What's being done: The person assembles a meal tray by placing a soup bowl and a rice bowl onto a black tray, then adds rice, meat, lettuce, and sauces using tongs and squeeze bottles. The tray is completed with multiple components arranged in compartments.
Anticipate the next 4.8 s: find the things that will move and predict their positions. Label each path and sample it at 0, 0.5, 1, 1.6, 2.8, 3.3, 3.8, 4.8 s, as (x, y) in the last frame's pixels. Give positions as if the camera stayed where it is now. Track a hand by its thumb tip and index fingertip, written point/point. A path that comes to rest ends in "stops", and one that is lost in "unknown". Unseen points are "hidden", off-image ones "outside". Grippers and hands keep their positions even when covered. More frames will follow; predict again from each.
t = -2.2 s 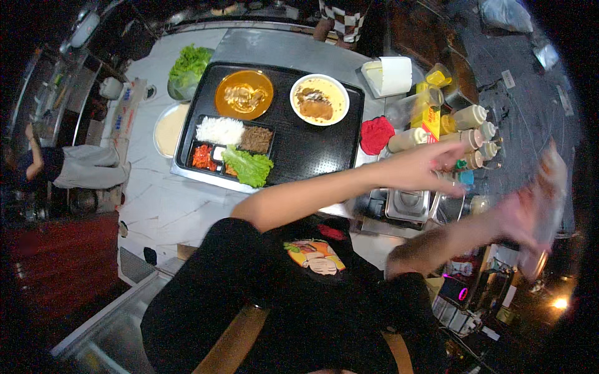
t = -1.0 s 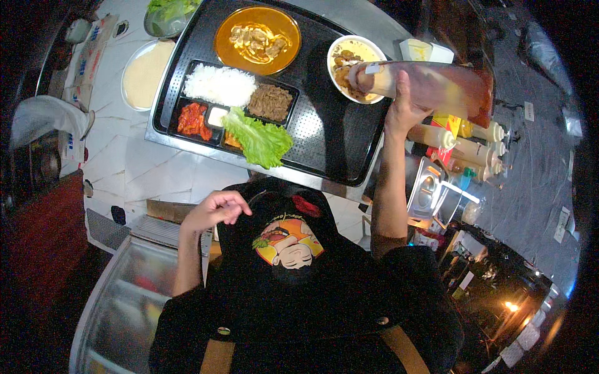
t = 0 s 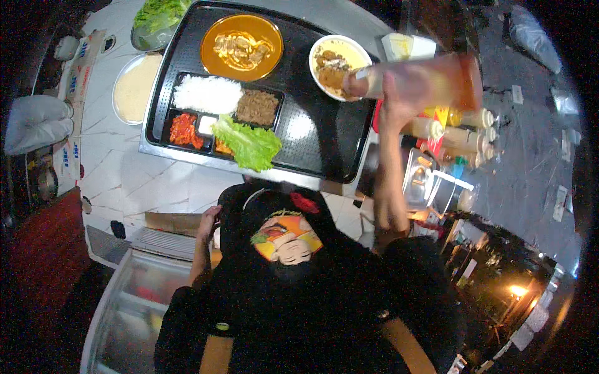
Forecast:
brown sauce squeeze bottle: (419, 82) (421, 81) (410, 76) (409, 72) (413, 66) (413, 74) (423, 68) (425, 83)
left hand: (218, 210)/(222, 216) (222, 206)/(227, 207) (221, 205)/(229, 206) (230, 209)/(232, 204) (225, 200)/(229, 203) (224, 198)/(227, 200) (223, 199)/(227, 201) (227, 188)/(229, 190)
right hand: (377, 78)/(419, 73) (390, 75)/(425, 71) (385, 65)/(411, 62) (386, 68)/(404, 59) (386, 54)/(414, 52) (392, 63)/(415, 62) (401, 58)/(423, 57) (398, 72)/(429, 69)

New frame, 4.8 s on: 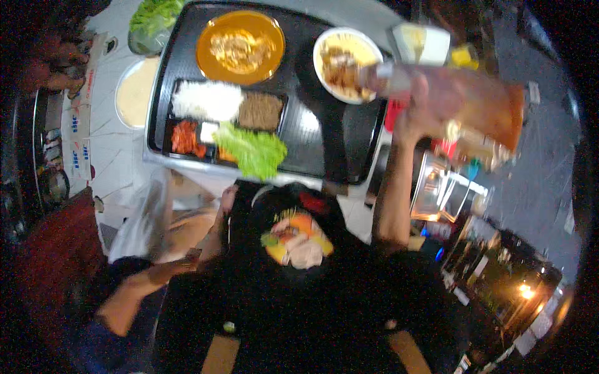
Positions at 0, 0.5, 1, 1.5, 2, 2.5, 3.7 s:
brown sauce squeeze bottle: (447, 95) (440, 95) (440, 83) (438, 96) (452, 89) (452, 130) (508, 119)
left hand: (237, 183)/(238, 184) (239, 178)/(243, 181) (238, 178)/(242, 184) (238, 179)/(242, 182) (239, 177)/(242, 181) (240, 188)/(239, 187) (515, 122)/(517, 95)
right hand: (420, 82)/(453, 81) (411, 79)/(444, 81) (412, 69)/(443, 70) (423, 83)/(442, 85) (433, 72)/(455, 76) (446, 116)/(459, 120) (481, 273)/(480, 254)

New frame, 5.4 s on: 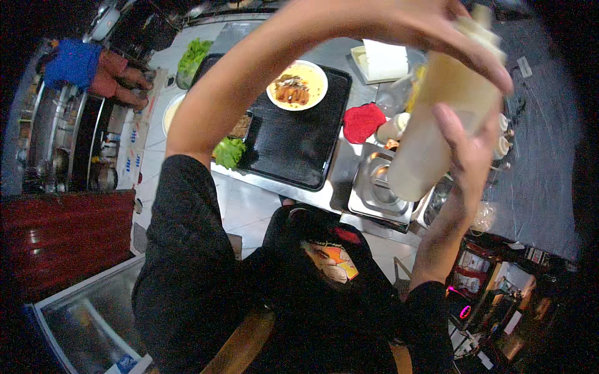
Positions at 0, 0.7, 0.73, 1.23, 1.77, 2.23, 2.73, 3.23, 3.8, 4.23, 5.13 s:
white mayonnaise squeeze bottle: (446, 110) (348, 115) (346, 117) (343, 112) (342, 109) (341, 107) (345, 96) (341, 102) (347, 98) (347, 116) (355, 95)
left hand: (500, 129)/outside (165, 203)/(169, 203) (174, 205)/(178, 204) (238, 200)/(242, 201) (230, 196)/(234, 197) stops
right hand: (436, 103)/(473, 63) (311, 120)/(303, 85) (311, 121)/(303, 85) (311, 117)/(304, 85) (310, 115)/(304, 84) (310, 115)/(306, 83) (313, 101)/(308, 72) (310, 108)/(308, 79) (319, 101)/(315, 72) (322, 119)/(317, 90) (330, 101)/(329, 72)

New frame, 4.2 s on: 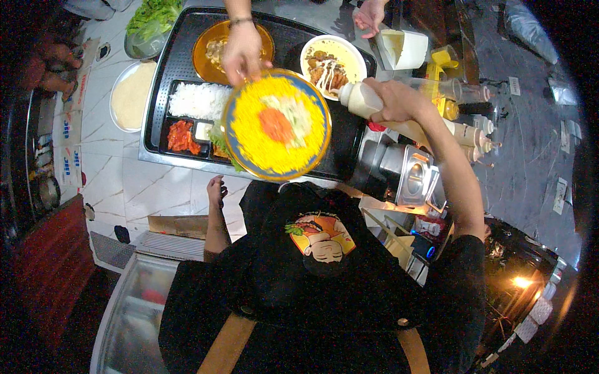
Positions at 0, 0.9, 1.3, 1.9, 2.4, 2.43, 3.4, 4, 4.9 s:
white mayonnaise squeeze bottle: (387, 112) (399, 94) (406, 122) (536, 137) (488, 103) (484, 101) (472, 104) stops
left hand: (220, 175)/(221, 176) (219, 178)/(221, 178) (219, 177)/(222, 178) (232, 176)/(233, 176) (260, 214)/(261, 213) (262, 215)/(263, 215) (271, 188)/(274, 187) (293, 204)/(287, 208) (418, 205)/(419, 204)
right hand: (377, 117)/(368, 81) (385, 99)/(381, 64) (391, 125)/(388, 87) (539, 123)/(547, 120) (486, 91)/(502, 90) (483, 90)/(497, 89) (497, 163)/(492, 151) (416, 189)/(420, 186) (398, 221)/(402, 210)

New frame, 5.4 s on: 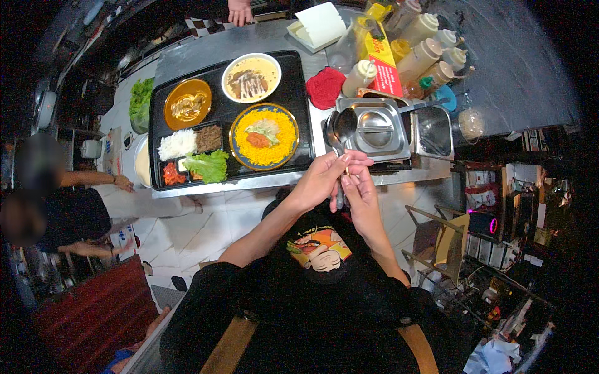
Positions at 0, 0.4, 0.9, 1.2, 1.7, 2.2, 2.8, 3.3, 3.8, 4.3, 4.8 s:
bunch of metal spoons: (341, 140) (362, 137) (349, 129) (351, 134) (355, 140) (359, 144) (330, 131) (350, 136) (356, 135) (364, 136) (358, 137)
bunch of metal forks: hidden hidden hidden hidden hidden hidden hidden hidden (441, 111) (454, 141) (349, 139)
left hand: (349, 154)/(365, 164) (368, 149)/(377, 158) (357, 144)/(364, 151) (356, 144)/(366, 151) (360, 151)/(368, 158) (363, 154)/(372, 155) (334, 139)/(345, 140) (354, 143)/(363, 145) (361, 144)/(368, 146) (367, 144)/(375, 146) (358, 142)/(364, 149)
right hand: (345, 176)/(340, 168) (377, 171)/(374, 176) (359, 157)/(355, 141) (358, 155)/(356, 138) (366, 144)/(361, 144) (399, 135)/(396, 139) (472, 140)/(464, 134) (437, 135)/(437, 132) (435, 117)/(435, 120) (451, 142)/(455, 135) (375, 172)/(373, 158)

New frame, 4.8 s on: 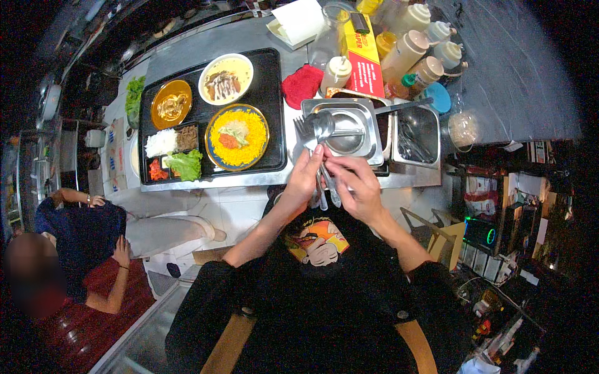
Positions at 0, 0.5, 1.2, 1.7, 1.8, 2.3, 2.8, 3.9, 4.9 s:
bunch of metal spoons: (320, 142) (315, 145) (304, 134) (314, 125) (321, 125) (329, 128) (337, 134) (321, 136) (332, 131)
bunch of metal forks: (309, 144) (309, 142) (301, 126) (328, 116) (335, 117) (341, 116) (351, 123) (335, 128) (346, 123)
left hand: (318, 148)/(328, 155) (322, 150)/(323, 154) (313, 141)/(319, 143) (329, 133)/(336, 131) (336, 134)/(342, 133) (343, 135)/(348, 133) (351, 143)/(356, 143) (334, 145)/(341, 144) (345, 140)/(351, 140)
right hand: (337, 181)/(332, 166) (330, 178)/(329, 176) (324, 177)/(325, 148) (411, 146)/(412, 148) (409, 144)/(410, 147) (440, 155)/(437, 156) (403, 147)/(405, 147) (416, 132)/(420, 132) (427, 149)/(425, 142)

